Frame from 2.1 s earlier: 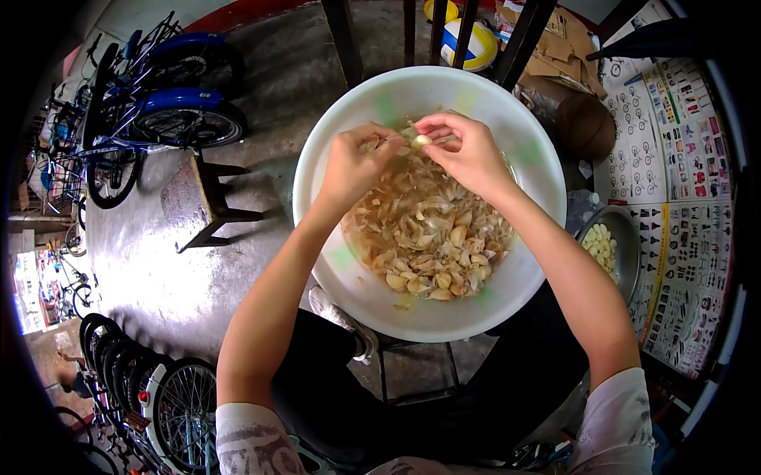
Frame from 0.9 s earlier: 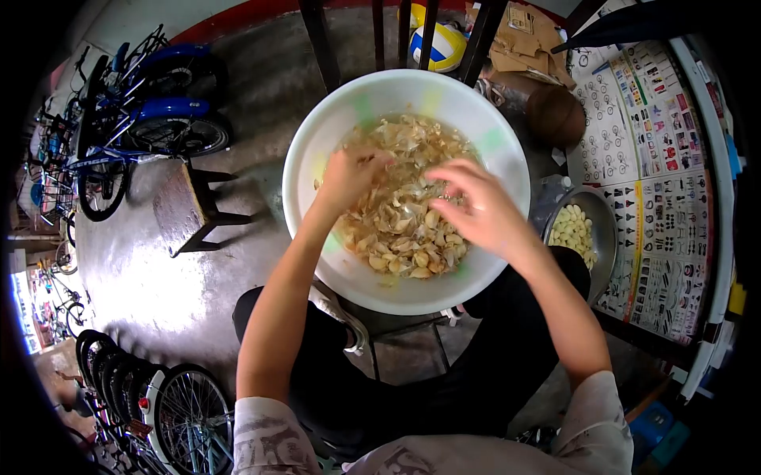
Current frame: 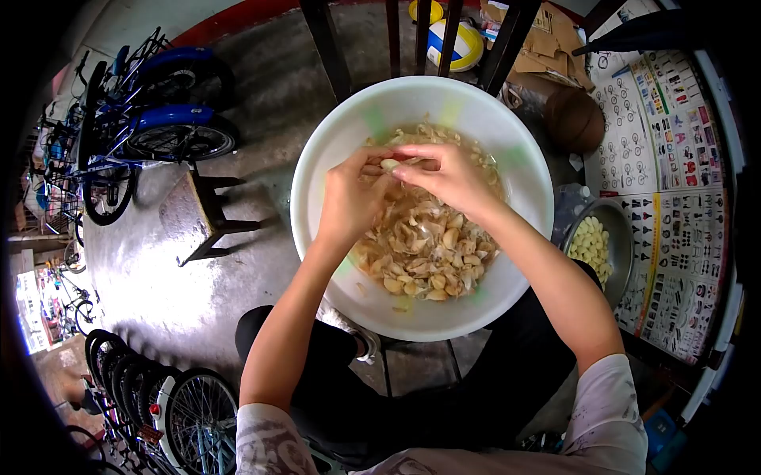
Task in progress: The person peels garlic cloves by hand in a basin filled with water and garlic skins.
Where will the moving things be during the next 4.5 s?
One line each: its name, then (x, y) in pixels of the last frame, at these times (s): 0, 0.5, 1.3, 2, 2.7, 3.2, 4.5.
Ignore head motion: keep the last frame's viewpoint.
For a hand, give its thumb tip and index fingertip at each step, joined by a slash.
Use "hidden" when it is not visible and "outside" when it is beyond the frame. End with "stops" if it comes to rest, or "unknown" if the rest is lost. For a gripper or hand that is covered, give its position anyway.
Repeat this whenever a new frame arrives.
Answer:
plump garlic clove: (389, 165) (388, 161) (389, 161) (376, 157) (393, 165) (397, 165) (404, 166)
left hand: (394, 177)/(390, 155) (388, 172)/(388, 148) (386, 173)/(387, 150) (379, 167)/(379, 143) (387, 166)/(394, 174) (396, 172)/(402, 155) (383, 160)/(387, 155)
right hand: (401, 169)/(395, 153) (406, 166)/(404, 169) (409, 158)/(403, 164) (429, 169)/(426, 167) (409, 163)/(407, 155) (411, 157)/(413, 156) (386, 168)/(377, 162)

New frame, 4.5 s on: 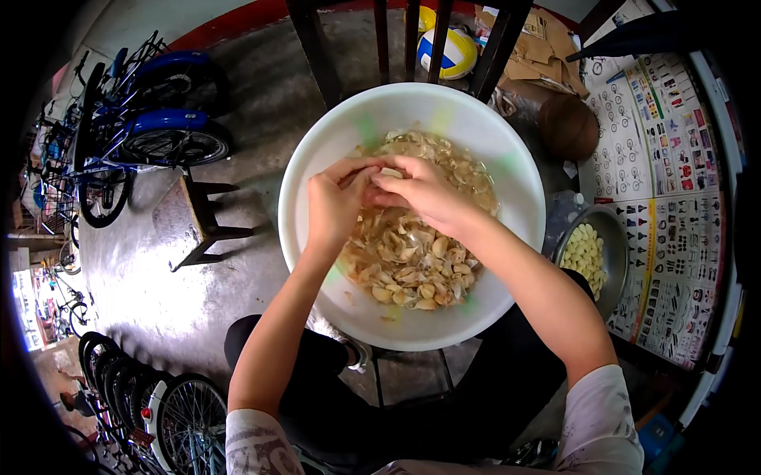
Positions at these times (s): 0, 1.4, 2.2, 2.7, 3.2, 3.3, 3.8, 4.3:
plump garlic clove: (391, 173) (621, 257) hidden hidden hidden hidden hidden hidden
left hand: (371, 168)/(375, 163) (367, 188)/(375, 171) (394, 152)/(383, 144) (397, 165)/(391, 143) (419, 186)/(425, 159) (410, 181)/(417, 154) (392, 166)/(401, 149) (377, 162)/(379, 138)
right hand: (372, 176)/(365, 170) (612, 259)/(604, 250) (582, 258)/(581, 272) (575, 268)/(576, 281) (581, 281)/(586, 286) (588, 279)/(592, 279) (602, 270)/(598, 272) (599, 272)/(600, 267)

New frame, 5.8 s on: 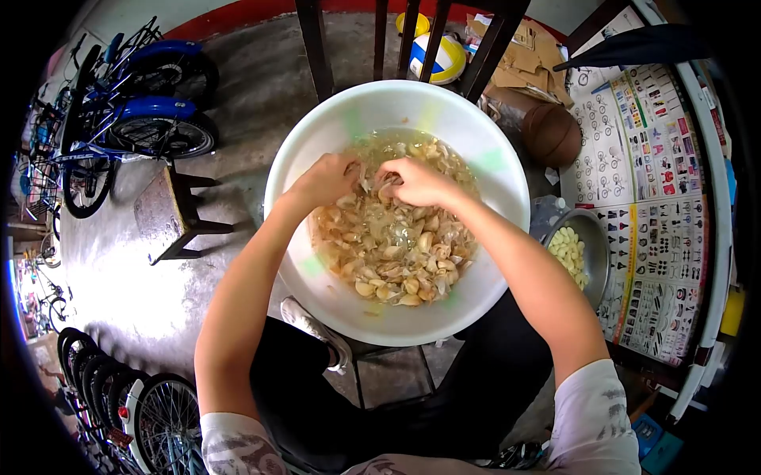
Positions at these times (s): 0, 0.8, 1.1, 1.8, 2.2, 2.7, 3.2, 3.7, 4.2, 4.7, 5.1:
tan-skinned garlic clove: hidden (375, 148) (368, 144) (370, 141) (372, 146) (366, 126) (375, 142) (368, 128) (336, 116) (363, 131) (363, 127)
left hand: (353, 175)/(358, 160) (369, 153)/(373, 139) (364, 151)/(375, 136) (367, 140)/(368, 141) (366, 144)/(365, 146) (362, 126)/(366, 121) (377, 146)/(376, 148) (368, 124)/(374, 128) (328, 114)/(334, 97) (370, 140)/(366, 122) (368, 138)/(362, 122)
right hand: (387, 192)/(380, 178) (401, 143)/(390, 140) (404, 160)/(394, 149) (387, 141)/(382, 136) (384, 145)/(382, 139) (384, 129)/(378, 121) (388, 140)/(386, 134) (394, 142)/(389, 133) (395, 147)/(391, 148) (405, 179)/(403, 178) (392, 138)/(385, 121)

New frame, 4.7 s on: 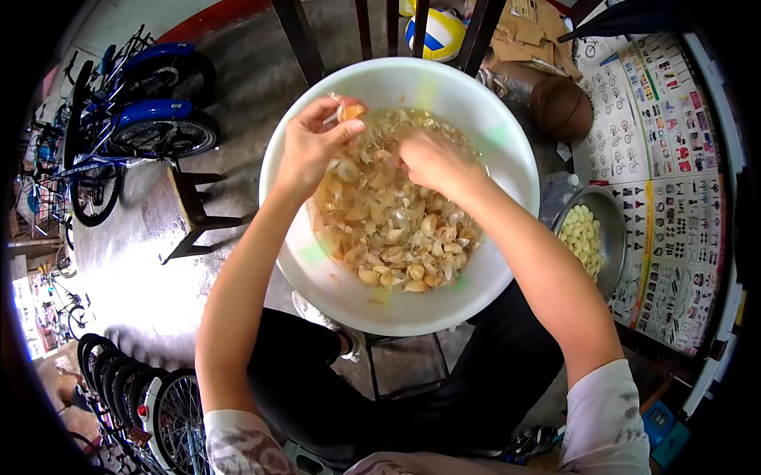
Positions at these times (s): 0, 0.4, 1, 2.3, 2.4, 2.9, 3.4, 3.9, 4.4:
tan-skinned garlic clove: (352, 113) (353, 109) (356, 127) (363, 112) (361, 111) (353, 111) (373, 110) (365, 118) (366, 119)
left hand: (360, 122)/(355, 103) (359, 120)/(352, 104) (366, 140)/(359, 130) (362, 116)/(358, 110) (356, 114)/(353, 105) (356, 118)/(358, 110) (355, 134)/(348, 108) (357, 129)/(357, 116) (356, 130)/(356, 114)
right hand: (404, 160)/(403, 159) (384, 118)/(375, 101) (369, 124)/(374, 118) (376, 109)/(379, 102) (376, 108)/(380, 102) (368, 130)/(358, 93) (376, 118)/(369, 102) (369, 122)/(365, 113) (375, 119)/(369, 117)

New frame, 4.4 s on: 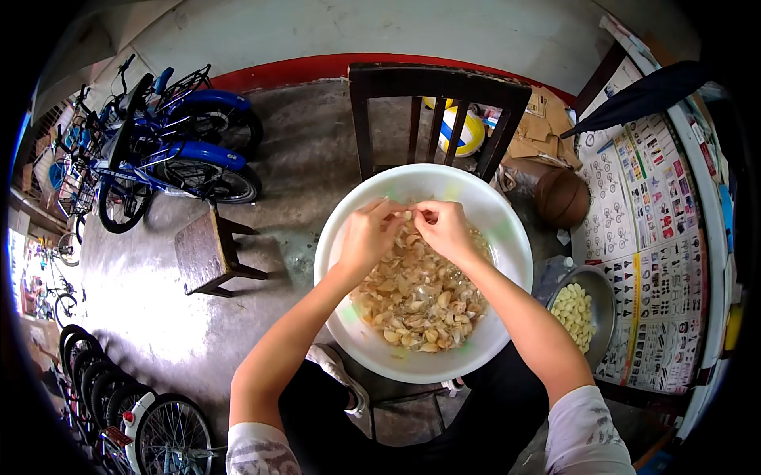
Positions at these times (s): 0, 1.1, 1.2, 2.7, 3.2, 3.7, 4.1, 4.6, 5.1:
tan-skinned garlic clove: (408, 213) (397, 202) hidden hidden hidden hidden (437, 216) (433, 211) hidden
left hand: (400, 220)/(401, 208) (393, 209)/(397, 202) (399, 230)/(398, 216) (380, 218)/(389, 203) (399, 232)/(397, 217) (397, 223)/(402, 199) (418, 223)/(416, 209) (412, 214)/(414, 203) (413, 222)/(415, 217)
right hand: (415, 213)/(409, 210) (413, 217)/(412, 207) (403, 219)/(396, 214) (426, 256)/(423, 253) (424, 224)/(421, 227) (424, 230)/(420, 231) (420, 217)/(415, 216) (419, 212)/(419, 206) (424, 222)/(419, 212)

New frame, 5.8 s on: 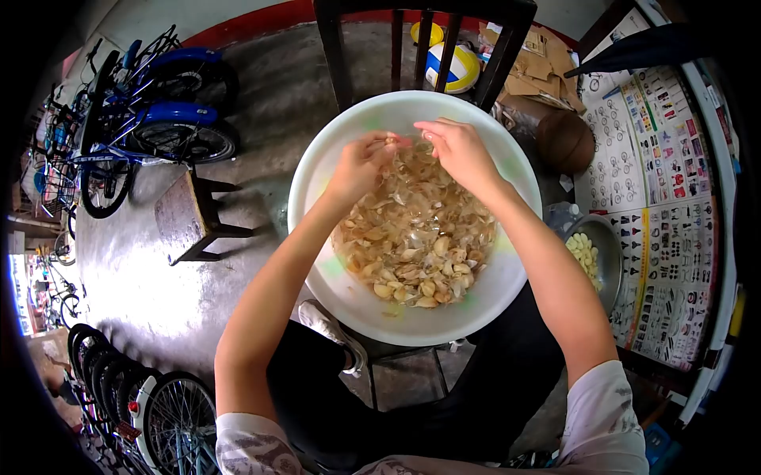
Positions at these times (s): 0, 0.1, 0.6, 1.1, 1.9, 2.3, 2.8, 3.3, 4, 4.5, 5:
small tan garlic clove: (391, 142) (394, 144) (401, 155) (405, 148) (396, 149) (399, 156) (404, 146) (394, 141) (399, 161) (396, 160) (397, 151)
left hand: (394, 146)/(397, 141) (395, 148)/(396, 141) (401, 162)/(398, 154) (404, 155)/(403, 144) (394, 150)/(393, 141) (402, 159)/(400, 151) (404, 154)/(405, 142) (385, 143)/(385, 133) (400, 170)/(391, 145) (399, 169)/(395, 150) (395, 153)/(400, 149)
right hand: (427, 138)/(418, 134) (425, 134)/(417, 129) (408, 152)/(408, 153) (415, 146)/(416, 151) (415, 137)/(413, 128) (411, 154)/(412, 149) (413, 149)/(415, 145) (425, 133)/(418, 133) (409, 162)/(412, 153) (407, 160)/(412, 156) (407, 155)/(413, 151)

